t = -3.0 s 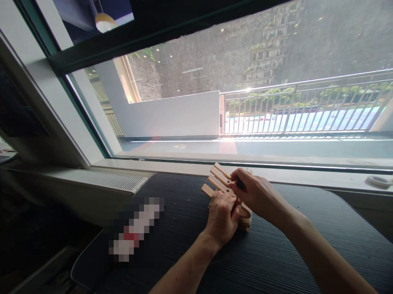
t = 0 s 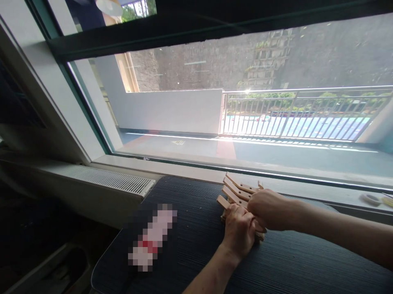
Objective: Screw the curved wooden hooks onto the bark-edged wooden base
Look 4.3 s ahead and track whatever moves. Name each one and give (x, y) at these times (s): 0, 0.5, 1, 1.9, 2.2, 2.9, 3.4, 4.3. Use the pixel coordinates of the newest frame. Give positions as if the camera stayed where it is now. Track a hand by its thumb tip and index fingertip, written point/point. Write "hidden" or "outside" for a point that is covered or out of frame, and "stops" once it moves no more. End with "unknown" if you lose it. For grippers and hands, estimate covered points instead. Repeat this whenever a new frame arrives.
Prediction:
black-handled screwdriver: (258, 214) (256, 214) (253, 213) (253, 211) (252, 210) (253, 209) (254, 207) (250, 207)
left hand: (254, 221)/(254, 223) (255, 223)/(255, 221) (257, 234)/(254, 220) (251, 219)/(253, 221) stops
right hand: (260, 215)/(263, 222) (261, 216)/(263, 220) (262, 213)/(262, 216) (254, 211)/(254, 214) (262, 210)/(258, 213) (254, 208)/(254, 212) (260, 207)/(259, 211) (253, 209)/(255, 213)

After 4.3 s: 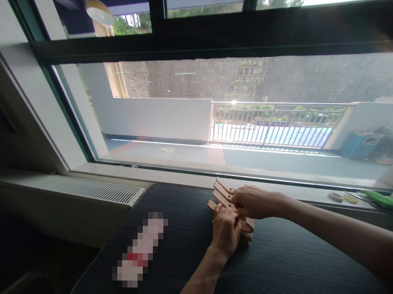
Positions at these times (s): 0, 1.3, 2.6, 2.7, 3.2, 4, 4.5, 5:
right hand: (241, 209)/(242, 214) (239, 206)/(242, 211) (244, 214)/(238, 215) (244, 217)/(238, 216) (247, 210)/(242, 207) (241, 211)/(240, 213) (244, 212)/(243, 215) (244, 212)/(244, 216)

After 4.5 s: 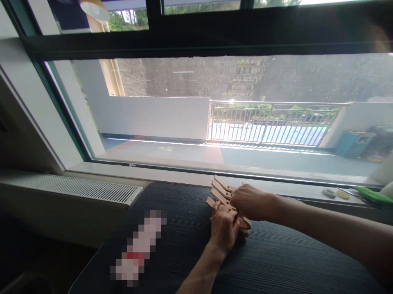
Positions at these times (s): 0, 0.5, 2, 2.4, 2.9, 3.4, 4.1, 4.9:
black-handled screwdriver: hidden hidden (240, 206) (239, 208) (240, 209) (242, 210) (241, 206) (240, 198)
right hand: (241, 209)/(240, 211) (242, 209)/(241, 213) (245, 210)/(240, 210) (235, 200)/(238, 201) (236, 202)/(239, 203) (236, 198)/(241, 204) (247, 206)/(242, 208) (240, 193)/(232, 185)

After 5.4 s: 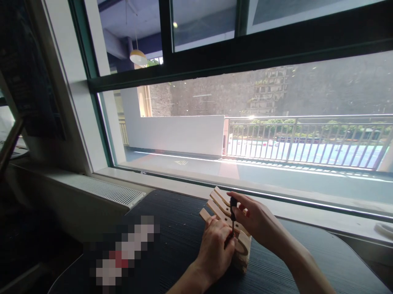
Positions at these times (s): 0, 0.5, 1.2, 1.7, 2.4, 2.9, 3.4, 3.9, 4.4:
black-handled screwdriver: (233, 213) (235, 212) (236, 213) (235, 212) (233, 213) (232, 213) (232, 227) outside outside
left hand: (233, 238)/(235, 239) (233, 238)/(236, 240) (233, 236)/(237, 240) (233, 236)/(237, 241) (234, 237)/(238, 240) (234, 237)/(238, 240) (234, 250)/(234, 258) outside outside
right hand: (235, 207)/(226, 194) (233, 205)/(234, 204) (233, 207)/(227, 197) (234, 207)/(226, 196) (233, 206)/(224, 198) (232, 208)/(223, 198) (230, 220)/(221, 207) outside/(210, 285) outside

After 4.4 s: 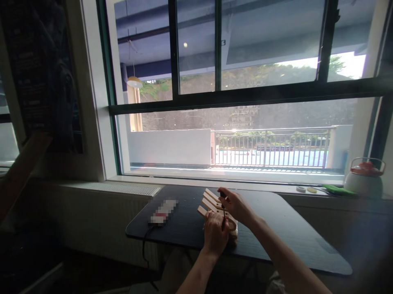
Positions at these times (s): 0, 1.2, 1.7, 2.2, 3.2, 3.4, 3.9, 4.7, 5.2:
right hand: (221, 199)/(217, 193) (223, 197)/(222, 195) (225, 197)/(223, 199) (219, 197)/(217, 195) (221, 199)/(222, 198) stops

